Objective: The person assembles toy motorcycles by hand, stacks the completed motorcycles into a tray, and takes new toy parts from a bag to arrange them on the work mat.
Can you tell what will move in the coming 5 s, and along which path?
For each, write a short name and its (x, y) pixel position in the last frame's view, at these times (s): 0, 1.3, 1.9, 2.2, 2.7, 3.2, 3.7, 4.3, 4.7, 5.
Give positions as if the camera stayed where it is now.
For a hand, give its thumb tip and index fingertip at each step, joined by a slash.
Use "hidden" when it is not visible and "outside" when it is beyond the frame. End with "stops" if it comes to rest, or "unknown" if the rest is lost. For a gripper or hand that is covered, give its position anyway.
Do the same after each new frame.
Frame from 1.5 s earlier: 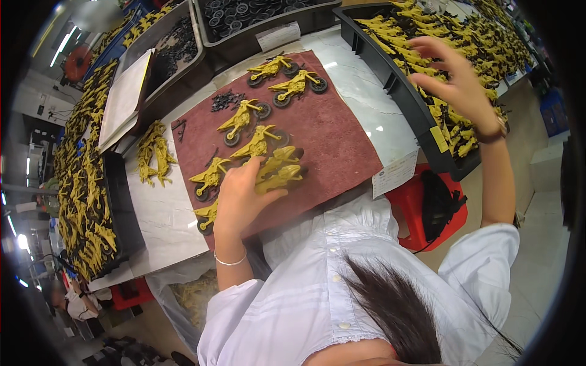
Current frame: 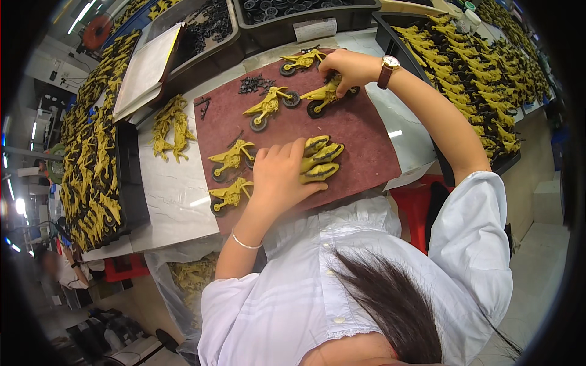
bunch of yellow toy motorcycles: (320, 163) (431, 3) (435, 23) (442, 22) (434, 8) (441, 19) stops
yellow toy motorcycle: (314, 145) (410, 0) (420, 20) (427, 19) hidden hidden hidden hidden hidden hidden
yellow toy motorcycle: (330, 94) (494, 116) (491, 116) (468, 65) (426, 30) (425, 37) hidden hidden hidden hidden
yellow toy motorcycle: (303, 61) (303, 61) (303, 61) (303, 61) (303, 61) (303, 61) (303, 61) (304, 62) (274, 97) (270, 104)
yellow toy motorcycle: (271, 104) (271, 104) (271, 104) (271, 104) (271, 104) (271, 104) (271, 104) (271, 104) (266, 112) (268, 116)
yellow toy motorcycle: (231, 194) (231, 194) (231, 194) (231, 194) (231, 194) (231, 194) (231, 194) (235, 193) (234, 182) (239, 168)
left hand: (321, 187)/(303, 143) (411, 27)/(388, 4) (424, 46)/(412, 13) (434, 35)/(423, 3) (416, 17)/(407, 13) (411, 30)/(409, 28) (302, 31)/(296, 31) (234, 202)/(224, 178) (236, 197)/(227, 175) (237, 183)/(222, 147)
right hand: (341, 96)/(328, 79) (495, 138)/(499, 120) (495, 139)/(497, 120) (477, 84)/(474, 69) (432, 37)/(431, 21) (429, 34)/(434, 29) (376, 19)/(376, 11) (310, 65)/(304, 50) (283, 111)/(270, 99) (286, 116)/(270, 101)

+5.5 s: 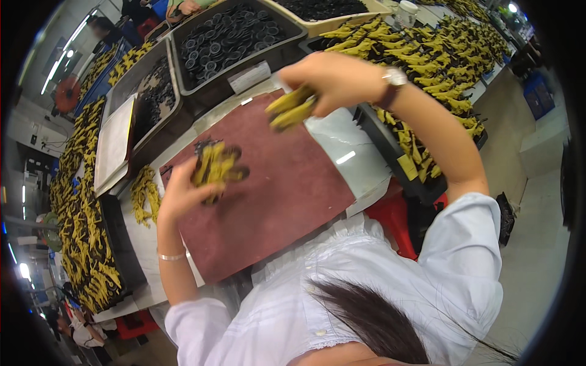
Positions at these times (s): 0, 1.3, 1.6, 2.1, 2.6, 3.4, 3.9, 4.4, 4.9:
yellow toy motorcycle: (288, 101) (387, 68) (384, 71) (388, 71) (387, 71) hidden hidden hidden hidden
yellow toy motorcycle: (295, 115) (389, 75) (388, 79) (392, 79) (391, 79) hidden hidden hidden hidden
yellow toy motorcycle: (209, 163) (374, 48) (374, 49) (375, 50) (375, 50) hidden hidden hidden hidden
yellow toy motorcycle: (223, 169) (377, 58) (376, 59) (382, 60) (380, 60) hidden hidden hidden hidden
left hand: (221, 188)/(213, 165) (371, 55)/(362, 37) (363, 79)/(360, 63) (369, 76)/(369, 70) (362, 83)/(361, 78) (156, 315)/(152, 314) (241, 321)/(216, 332) (256, 338)/(236, 337) (272, 337)/(248, 334)
right hand: (315, 111)/(300, 89) (407, 85)/(387, 58) (408, 82)/(396, 55) (411, 75)/(406, 60) (409, 84)/(402, 59) (411, 70)/(406, 42) (338, 148)/(317, 122) (327, 183)/(314, 156) (308, 189)/(296, 165)

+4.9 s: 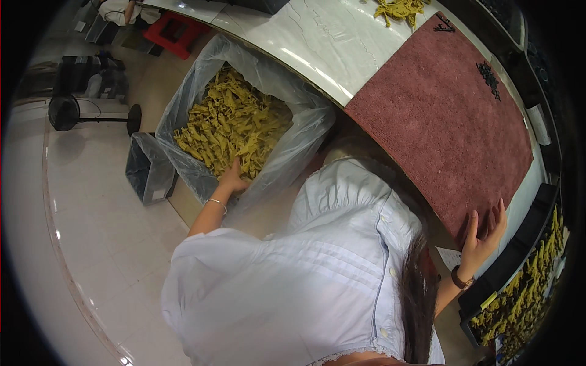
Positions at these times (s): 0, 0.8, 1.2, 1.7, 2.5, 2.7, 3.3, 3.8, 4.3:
handful of yellow toy bodies: hidden hidden hidden hidden hidden (237, 158) (223, 142) (220, 104) (492, 113)
left hand: (252, 187)/(240, 158) (253, 179)/(235, 153) (253, 178)/(234, 152) (254, 178)/(237, 152) (246, 173)/(231, 154) (243, 170)/(231, 150) (229, 145)/(215, 131) (206, 110)/(191, 91) (466, 136)/(516, 144)
right hand: (479, 213)/(501, 201) (475, 206)/(491, 194) (475, 205)/(489, 195) unknown

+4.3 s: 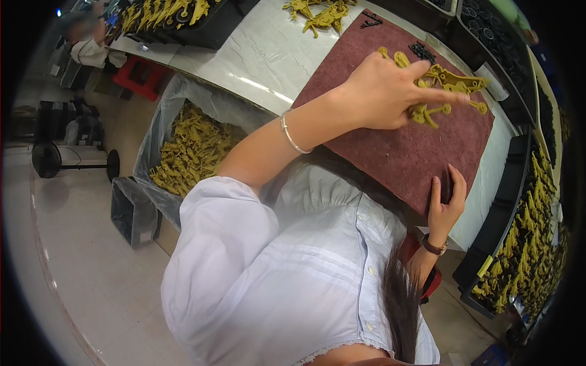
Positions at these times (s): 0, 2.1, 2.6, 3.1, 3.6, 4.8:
handful of yellow toy bodies: (432, 86) (356, 66) stops
handful of yellow toy bodies: hidden (195, 119) (184, 141) (376, 64) (423, 127) (423, 127)
left hand: (406, 114)/(458, 103) (212, 128)/(191, 122) (191, 148)/(178, 143) (346, 88)/(374, 65) (398, 138)/(430, 115) (237, 161)/(227, 155)

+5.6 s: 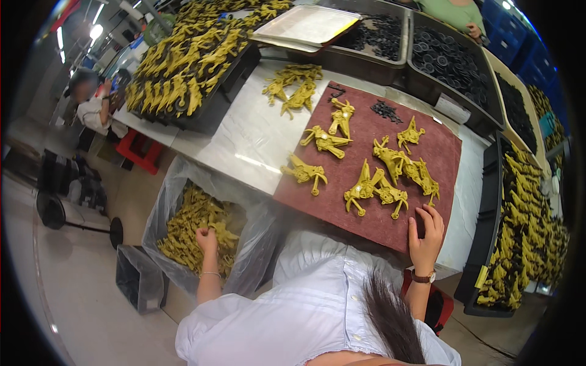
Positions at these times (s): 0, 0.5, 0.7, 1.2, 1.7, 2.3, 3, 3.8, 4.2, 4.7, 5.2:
handful of yellow toy bodies: hidden hidden hidden hidden hidden (216, 230) (182, 194) (423, 183) stops
yellow toy motorcycle body: hidden hidden hidden hidden hidden hidden hidden (445, 207) (449, 214) (426, 212) (382, 196)
left hand: (213, 229)/(207, 233) (221, 229)/(217, 226) (233, 233)/(227, 227) (240, 244)/(233, 234) (233, 246)/(230, 243) (226, 241)/(216, 237) (182, 200)/(184, 192) (409, 216)/(424, 183) (421, 212)/(439, 197) (413, 243)/(436, 209) (371, 197)/(379, 183)
right hand: (414, 222)/(420, 211) (415, 222)/(421, 211) (414, 222)/(420, 211) (414, 222)/(421, 211) (415, 221)/(421, 211) (414, 222)/(421, 211) (413, 219)/(419, 209) (448, 220)/(454, 207) (454, 227)/(461, 214) (435, 227)/(436, 211) (394, 195)/(396, 180)

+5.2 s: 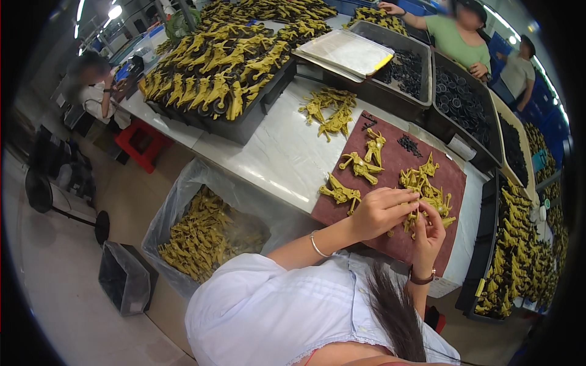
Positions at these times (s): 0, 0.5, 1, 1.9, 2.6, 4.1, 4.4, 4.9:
yellow toy motorcycle body: (412, 216) (414, 211) (437, 225) (437, 176) (448, 164) (459, 168) stops
small yellow plastic part: hidden hidden (435, 237) (469, 215) (467, 210) (483, 196) stops
small yellow plastic part: (428, 167) (428, 167) (428, 167) (428, 167) hidden (470, 184) (470, 221) (477, 224)
yellow toy motorcycle body: hidden (437, 200) (437, 200) (437, 200) (437, 200) (437, 200) (440, 202) (449, 208)
left hand: (405, 217)/(415, 205) (401, 195)/(406, 187) (422, 236)/(428, 231) (441, 183)/(443, 178) (437, 167)/(444, 158) (469, 186)/(471, 172) (437, 208)/(440, 192) (438, 212)/(447, 204)
right hand: (419, 215)/(421, 203) (441, 217)/(431, 205) (435, 241)/(445, 227) (470, 225)/(472, 223) (460, 222)/(465, 213) (463, 197)/(469, 188) (467, 224)/(471, 223) (454, 210)/(451, 203)

